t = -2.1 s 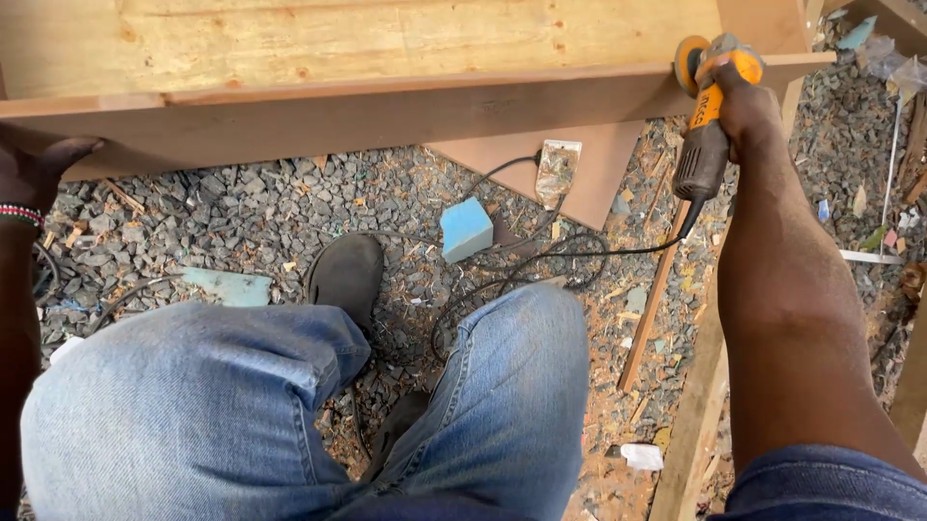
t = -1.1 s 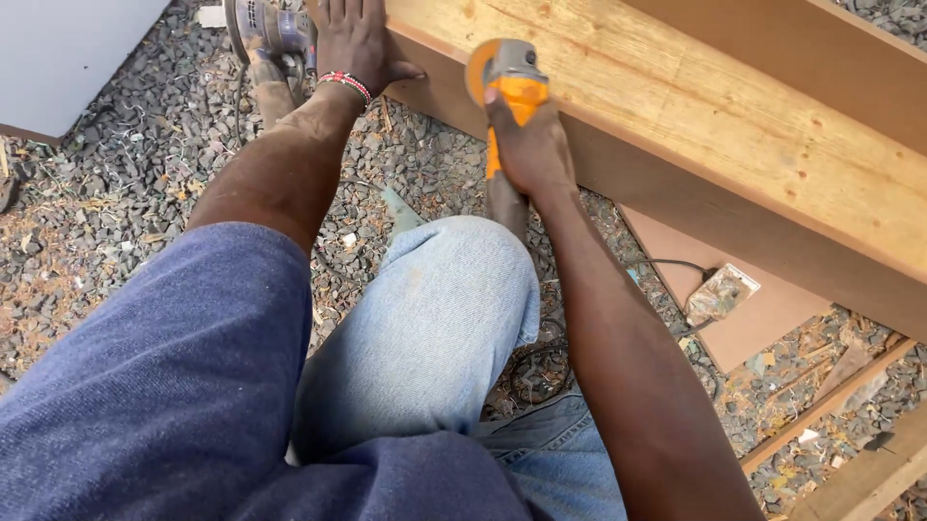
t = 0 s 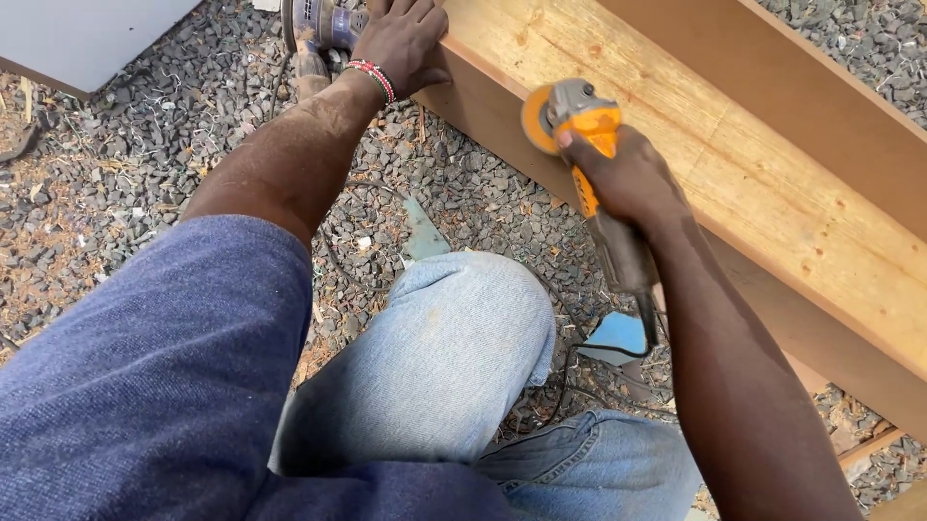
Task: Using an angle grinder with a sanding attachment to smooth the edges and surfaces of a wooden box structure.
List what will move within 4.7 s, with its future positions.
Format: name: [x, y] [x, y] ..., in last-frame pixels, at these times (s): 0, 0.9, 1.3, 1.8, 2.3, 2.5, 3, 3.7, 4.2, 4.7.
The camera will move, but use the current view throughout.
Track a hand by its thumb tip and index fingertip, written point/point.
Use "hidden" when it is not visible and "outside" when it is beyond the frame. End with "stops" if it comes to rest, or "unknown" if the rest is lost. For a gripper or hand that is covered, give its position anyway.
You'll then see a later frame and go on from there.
orange and grey angle grinder: [598, 174] [571, 167] [679, 237] [671, 231] [605, 192] [662, 250] [705, 271] [668, 243] [859, 449] [732, 298]
left hand: [447, 78]/[432, 33] [447, 80]/[433, 35] [448, 79]/[431, 31] [443, 76]/[427, 27] [445, 76]/[429, 34] [442, 74]/[427, 36] [444, 76]/[428, 37] [448, 74]/[432, 34] [448, 74]/[435, 26] [441, 67]/[430, 7]
right hand: [564, 129]/[582, 151] [539, 131]/[564, 144] [651, 191]/[661, 223] [651, 187]/[665, 217] [574, 152]/[605, 161] [638, 207]/[648, 227] [685, 223]/[687, 265] [642, 195]/[658, 218] [850, 393]/[865, 437] [722, 263]/[729, 282]

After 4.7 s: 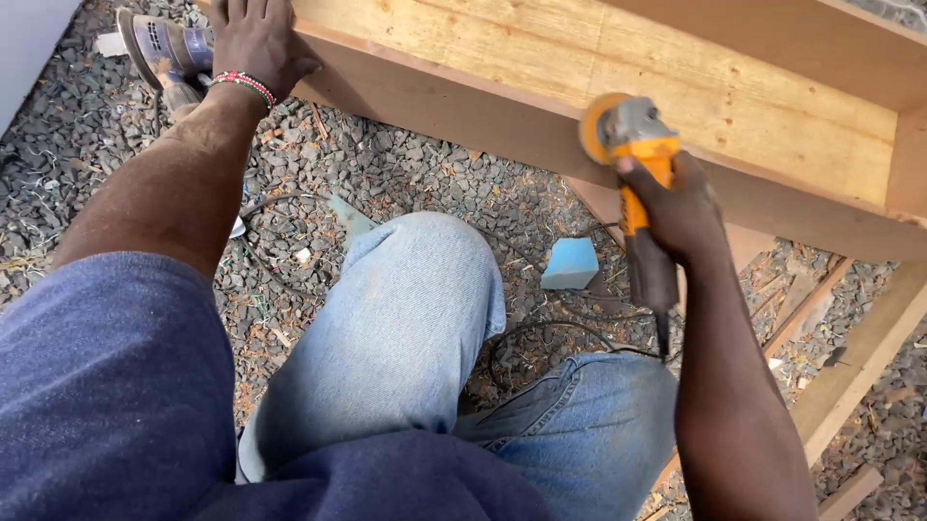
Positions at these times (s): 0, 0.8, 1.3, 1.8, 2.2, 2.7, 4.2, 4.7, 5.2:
orange and grey angle grinder: [645, 191] [813, 241] [910, 273] [841, 227] [654, 174] [566, 128] outside [835, 212] [708, 168]
left hand: [313, 62]/[277, 4] [318, 64]/[276, 26] [390, 95]/[342, 49] [399, 85]/[340, 52] [407, 87]/[351, 52] [408, 85]/[352, 53] outside/[910, 291] [858, 282]/[826, 270] [739, 239]/[705, 226]
right hand: [622, 162]/[640, 178] [803, 201]/[819, 228] outside/[917, 253] [866, 177]/[841, 208] [656, 122]/[643, 161] [568, 82]/[554, 124] outside/[926, 247] [824, 181]/[813, 213] [681, 142]/[684, 167]

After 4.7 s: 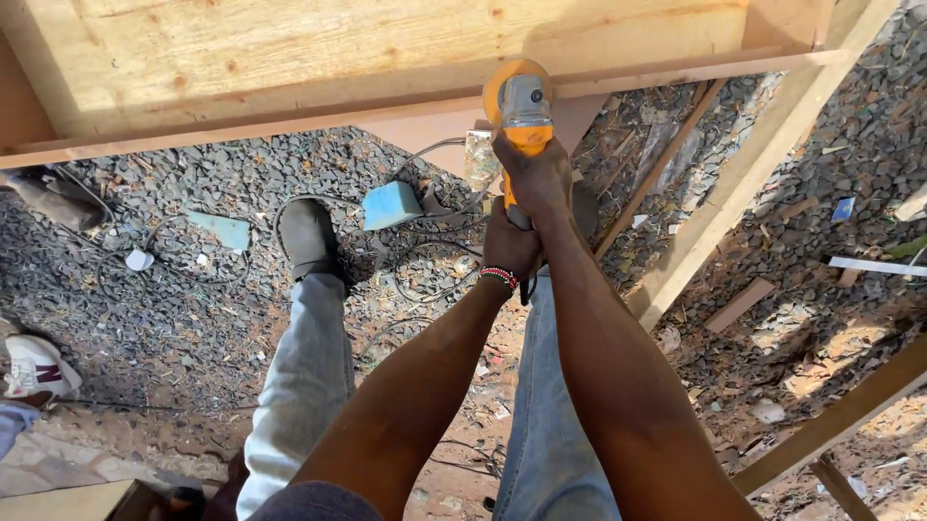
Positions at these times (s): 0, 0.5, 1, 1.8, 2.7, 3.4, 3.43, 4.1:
orange and grey angle grinder: [524, 152] [367, 169] [201, 197] [280, 195] [667, 102] [519, 155] [511, 156] [321, 165]
left hand: [540, 225]/[523, 214] [392, 240]/[378, 226] [253, 258]/[245, 248] [325, 262]/[309, 247] [666, 175]/[632, 144] [519, 230]/[505, 208] [511, 231]/[498, 208] [336, 235]/[328, 219]
right hand: [490, 134]/[522, 146] [324, 162]/[368, 157] [148, 196]/[208, 188] [219, 184]/[277, 184] [646, 76]/[653, 93] [489, 128]/[511, 146] [477, 129]/[504, 145] [287, 147]/[324, 154]

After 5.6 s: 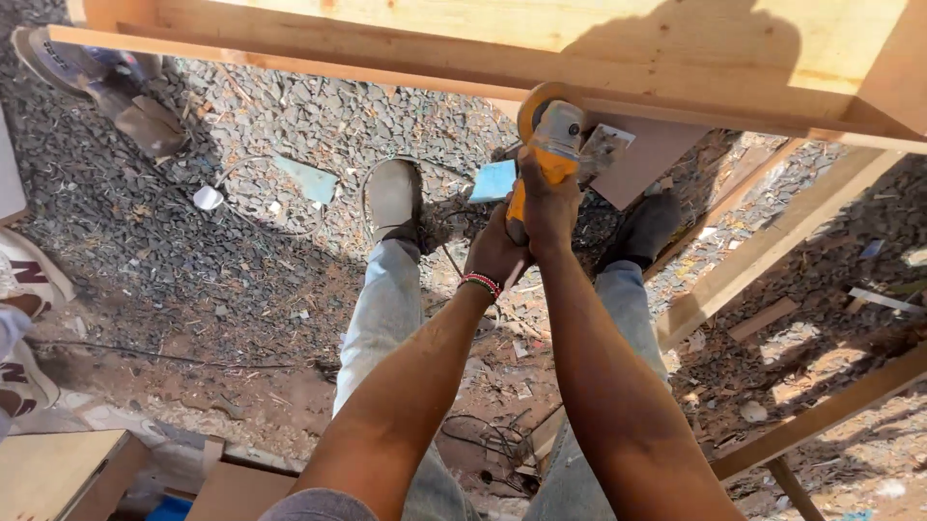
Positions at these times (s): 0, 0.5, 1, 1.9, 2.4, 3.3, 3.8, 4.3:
orange and grey angle grinder: [542, 174] [808, 201] [774, 177] [528, 151] [386, 135] [190, 141] [329, 159] [226, 178]
left hand: [548, 244]/[524, 215] [792, 266]/[759, 247] [751, 242]/[724, 202] [535, 216]/[516, 209] [407, 204]/[391, 188] [277, 211]/[259, 189] [366, 227]/[343, 204] [318, 241]/[296, 224]
right hand: [516, 147]/[529, 161] [799, 172]/[781, 185] [780, 161]/[759, 166] [500, 132]/[519, 141] [338, 112]/[368, 114] [126, 140]/[190, 138] [257, 147]/[311, 144] [177, 180]/[240, 172]

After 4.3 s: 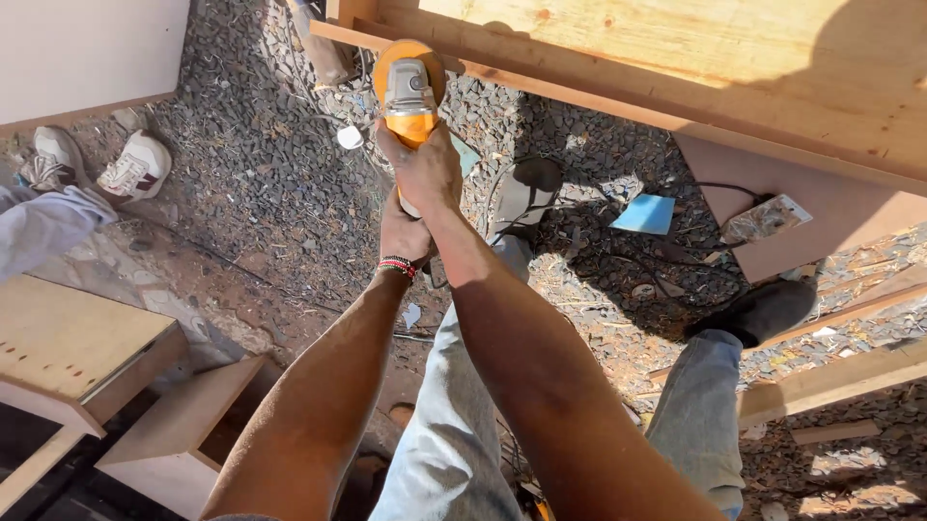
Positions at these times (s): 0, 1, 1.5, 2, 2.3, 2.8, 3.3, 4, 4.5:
orange and grey angle grinder: [411, 137] outside outside outside [857, 233] [636, 159] [490, 97] [766, 226] outside
left hand: [473, 228]/[451, 202] outside outside outside/[896, 317] [826, 302]/[796, 283] [640, 235]/[615, 217] [517, 178]/[497, 157] [752, 291]/[730, 272] outside
right hand: [376, 129]/[422, 135] outside outside outside [855, 204]/[840, 217] [615, 143]/[627, 148] [463, 88]/[489, 99] [761, 202]/[761, 211] outside

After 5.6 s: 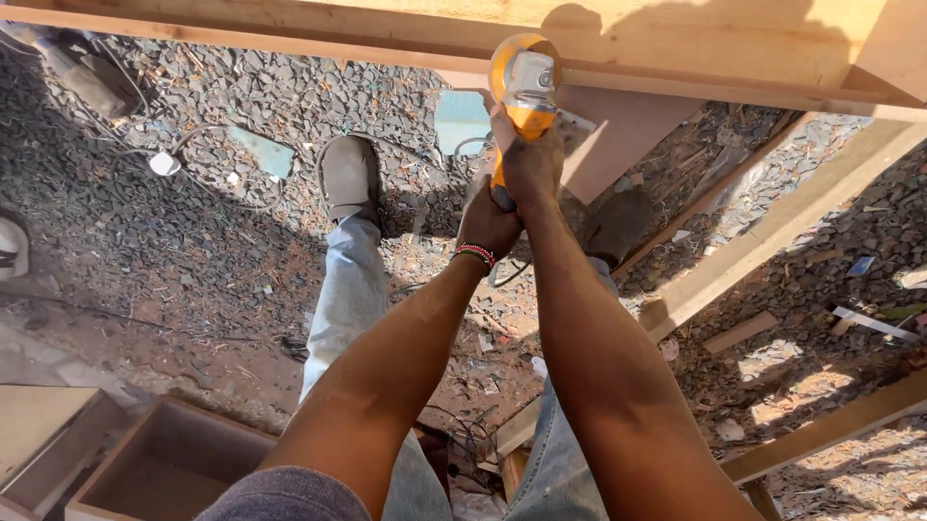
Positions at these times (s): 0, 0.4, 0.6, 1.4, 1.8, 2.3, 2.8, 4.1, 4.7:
orange and grey angle grinder: [523, 132] [363, 114] [288, 108] [210, 135] [691, 183] [800, 156] [467, 137] [242, 125] [679, 166]
left hand: [533, 207]/[513, 192] [395, 188]/[385, 171] [333, 177]/[320, 158] [287, 214]/[263, 180] [377, 355]/[382, 321] [482, 297]/[482, 283] [403, 259]/[412, 252] [201, 259]/[217, 245] [338, 240]/[352, 233]
right hand: [487, 103]/[517, 117] [328, 101]/[341, 108] [240, 98]/[267, 111] [148, 132]/[218, 130] [666, 111]/[667, 160] [804, 100]/[775, 140] [437, 103]/[464, 113] [186, 98]/[260, 109] [672, 106]/[674, 136]

